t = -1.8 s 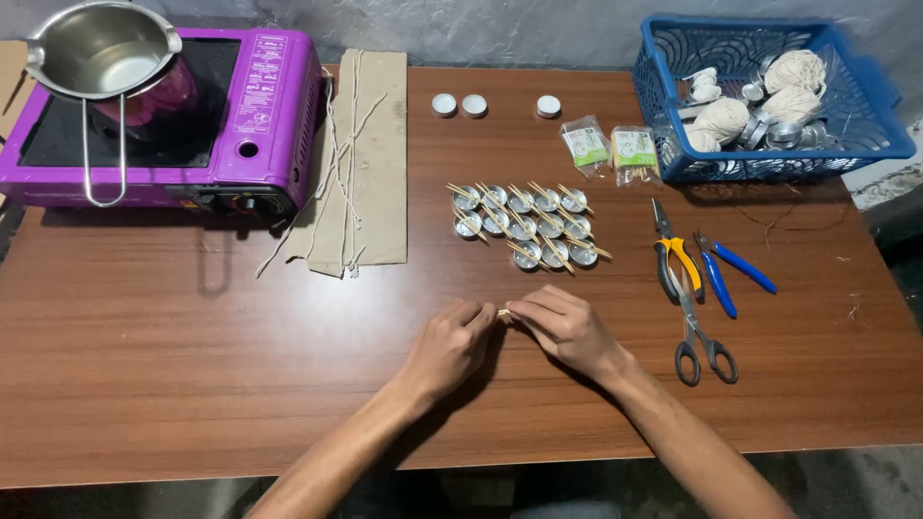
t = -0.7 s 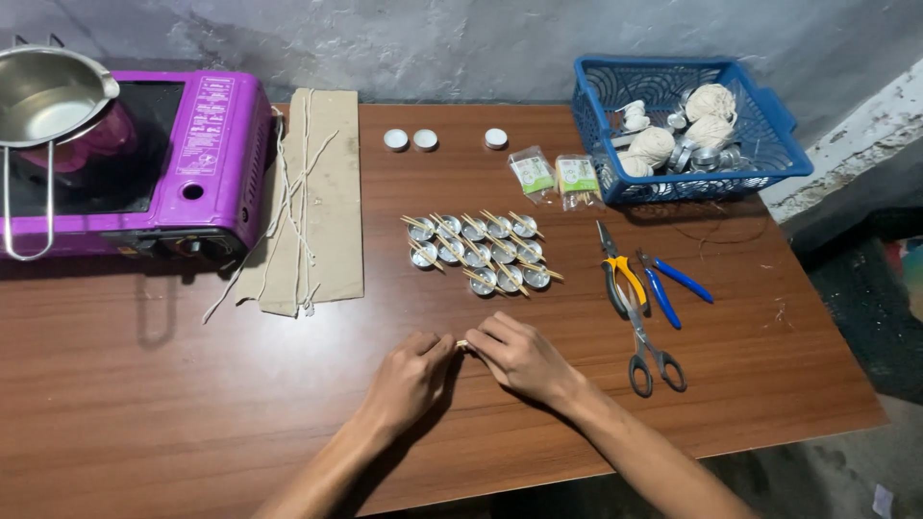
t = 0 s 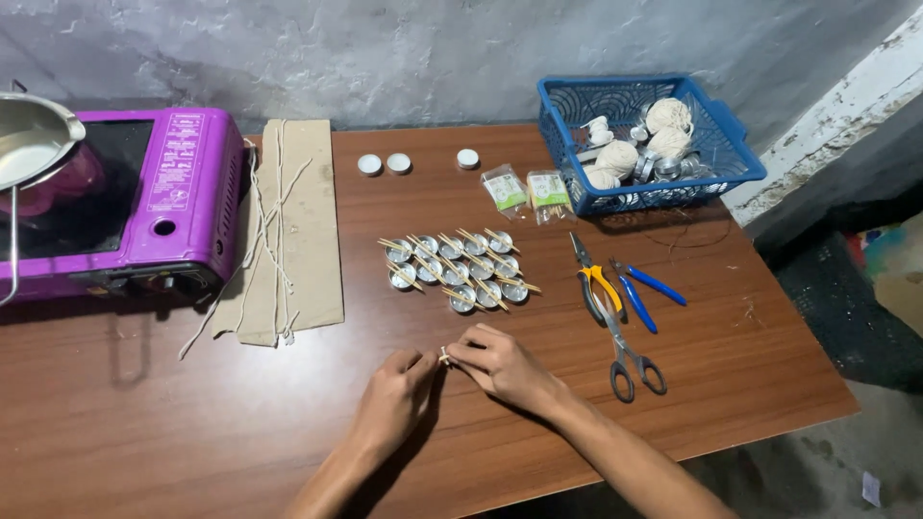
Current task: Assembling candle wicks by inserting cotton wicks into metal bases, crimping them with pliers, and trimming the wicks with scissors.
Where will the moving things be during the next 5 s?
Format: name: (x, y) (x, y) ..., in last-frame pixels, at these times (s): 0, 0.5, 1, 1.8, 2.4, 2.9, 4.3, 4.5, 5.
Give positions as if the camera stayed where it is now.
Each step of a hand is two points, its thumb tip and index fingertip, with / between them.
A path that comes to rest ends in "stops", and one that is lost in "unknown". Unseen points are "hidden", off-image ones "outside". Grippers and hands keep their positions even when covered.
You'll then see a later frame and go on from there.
pair of toothpicks holding a short wick: (443, 356) (444, 361) (445, 361) (433, 354) (431, 347) (427, 345) (425, 342) (426, 343) (431, 346)
left hand: (442, 364)/(434, 377) (437, 375)/(437, 376) (436, 377)/(435, 380) (429, 361)/(428, 373) (425, 356)/(431, 357) (421, 355)/(427, 354) (419, 353)/(424, 351) (419, 354)/(424, 351) (425, 360)/(430, 355)
right hand: (450, 361)/(445, 357) (453, 361)/(444, 359) (455, 362)/(446, 355) (564, 274)/(559, 268) (635, 245)/(641, 227) (587, 310)/(615, 284) (610, 268)/(609, 264) (604, 261)/(611, 255) (596, 241)/(596, 233)

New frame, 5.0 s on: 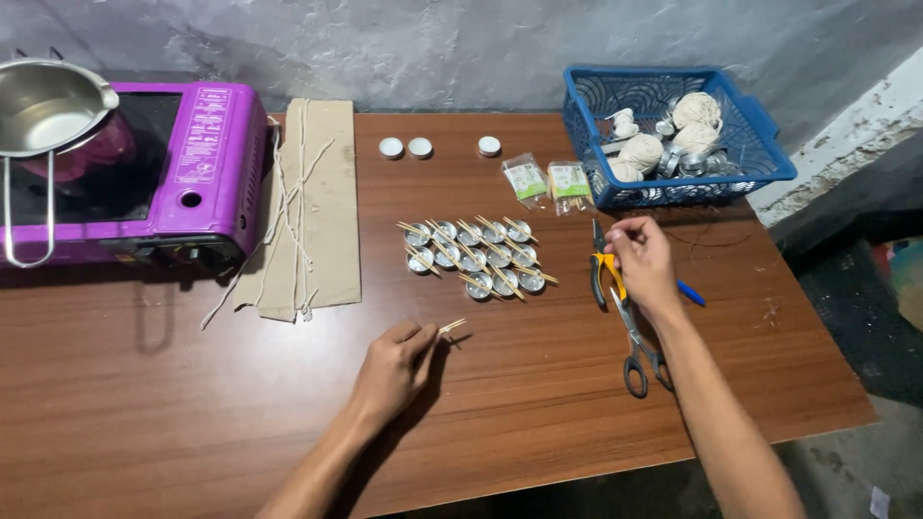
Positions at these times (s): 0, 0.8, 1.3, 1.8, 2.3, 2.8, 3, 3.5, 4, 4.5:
pair of toothpicks holding a short wick: (446, 329) (463, 320) (465, 325) (461, 326) (461, 331) (462, 331) (462, 332) (461, 329) (468, 331) (469, 334)
left hand: (439, 342)/(444, 337) (453, 336)/(454, 335) (452, 342)/(456, 338) (451, 343)/(459, 337) (456, 336)/(467, 334) (454, 336)/(464, 329) (453, 337)/(463, 331) (456, 336)/(467, 332) (454, 348)/(461, 340) (457, 347)/(464, 346)
right hand: (616, 234)/(616, 226) (478, 330)/(480, 308) (474, 329)/(481, 313) (473, 327)/(466, 316) (474, 330)/(466, 323) (470, 330)/(464, 324) (471, 330)/(468, 326) (475, 327)/(465, 324) (478, 332)/(469, 323) (483, 336)/(477, 322)

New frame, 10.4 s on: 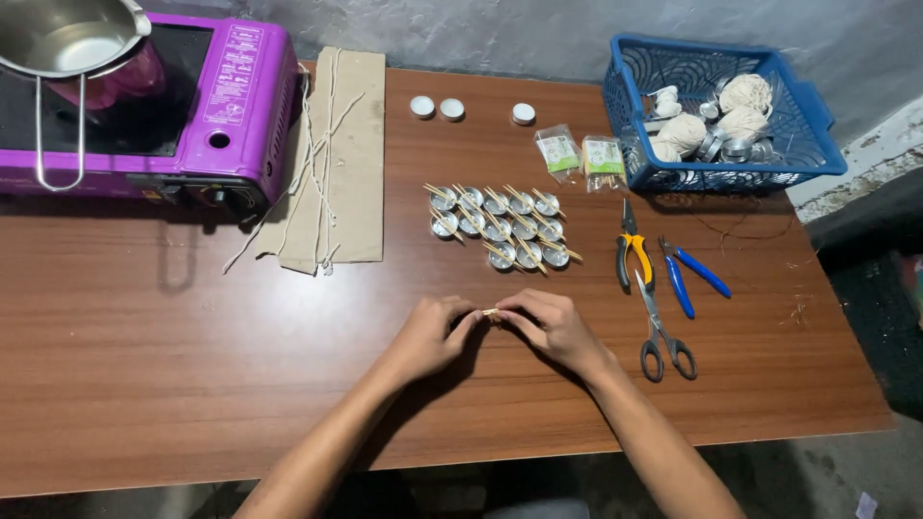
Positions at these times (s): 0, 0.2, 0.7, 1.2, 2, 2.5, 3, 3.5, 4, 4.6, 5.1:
yellow and black needle-nose pliers: (632, 239) (632, 239) (632, 239) (659, 247) (554, 311) (551, 319) stops
right hand: (499, 311)/(492, 309) (498, 314)/(490, 310) (603, 253)/(639, 258) (663, 260)/(655, 268) (553, 329)/(577, 328) (551, 336)/(574, 337) stops

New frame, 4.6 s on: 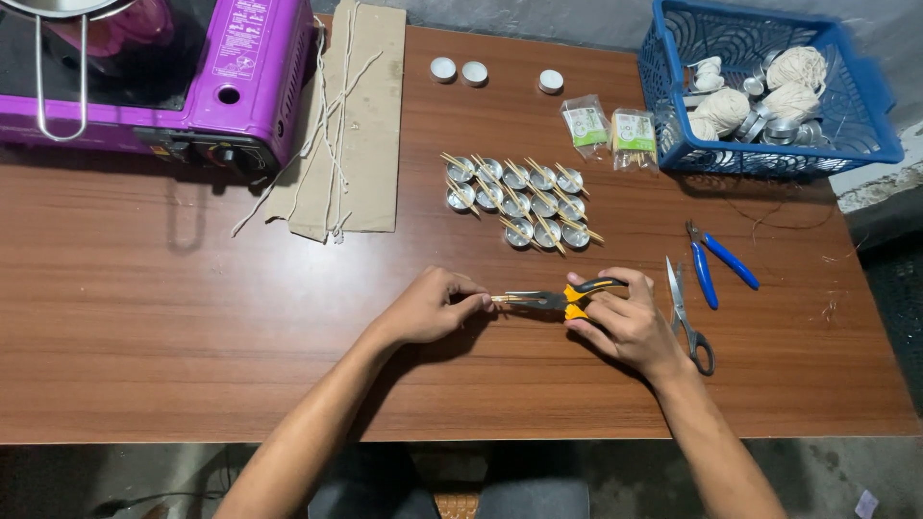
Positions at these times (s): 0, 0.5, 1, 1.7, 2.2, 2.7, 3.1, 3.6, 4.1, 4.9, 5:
pair of toothpicks holding a short wick: (499, 298) (499, 299) (499, 300) (500, 301) (500, 303) (500, 305) (501, 306) (500, 304) (494, 275) (493, 264) (492, 265)
yellow and black needle-nose pliers: (571, 301) (571, 303) (571, 303) (572, 303) (569, 305) (569, 306) (569, 308) (568, 307) (586, 289) (547, 307) (545, 310)
left hand: (485, 298)/(498, 297) (485, 300)/(497, 301) (485, 300)/(498, 303) (486, 301)/(501, 302) (487, 302)/(502, 303) (488, 303)/(504, 303) (488, 303)/(505, 305) (488, 301)/(504, 305) (480, 279)/(496, 285) (481, 271)/(495, 268) (480, 270)/(494, 267)
right hand: (567, 319)/(590, 321) (567, 320)/(590, 320) (566, 321)/(591, 323) (563, 322)/(591, 320) (562, 320)/(590, 322) (563, 322)/(590, 322) (563, 325)/(590, 326) (566, 327)/(590, 328) (576, 308)/(603, 314) (553, 319)/(524, 313) (553, 321)/(522, 315)

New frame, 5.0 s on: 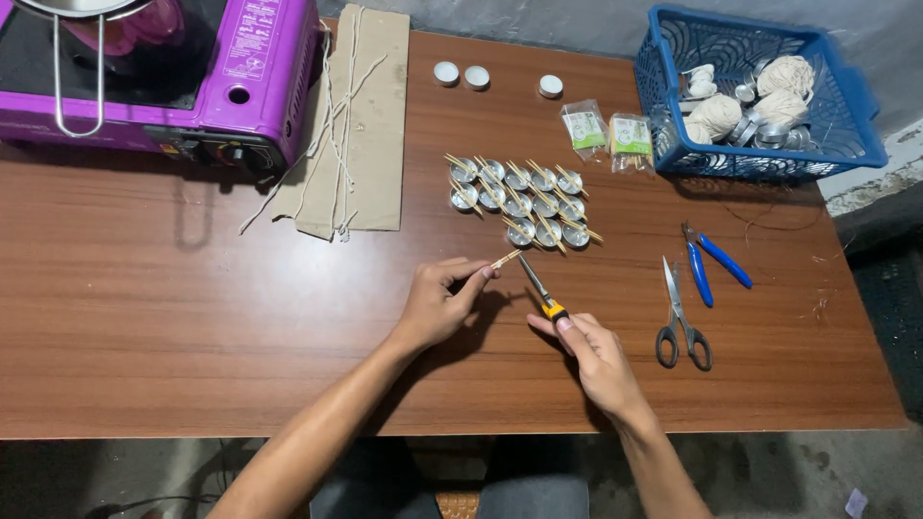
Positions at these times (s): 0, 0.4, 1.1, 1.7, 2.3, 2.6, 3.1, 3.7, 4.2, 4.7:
pair of toothpicks holding a short wick: (500, 262) (501, 265) (502, 267) (503, 270) (504, 270) (504, 270) (506, 273) (499, 261) (497, 269) (504, 285)
yellow and black needle-nose pliers: (552, 307) (542, 307) (539, 306) (538, 305) (538, 306) (546, 302) (538, 306) (563, 288) (586, 269) (579, 288)
left hand: (489, 267)/(502, 265) (491, 272)/(504, 269) (492, 277)/(505, 271) (492, 279)/(506, 273) (494, 279)/(507, 274) (493, 279)/(506, 276) (495, 279)/(510, 274) (486, 265)/(501, 262) (486, 271)/(497, 273) (490, 283)/(500, 286)
right hand: (560, 317)/(529, 312) (552, 317)/(523, 311) (548, 317)/(519, 330) (548, 315)/(517, 321) (542, 317)/(513, 319) (553, 314)/(523, 309) (547, 316)/(517, 314) (557, 310)/(561, 328) (571, 287)/(600, 292) (571, 303)/(595, 304)

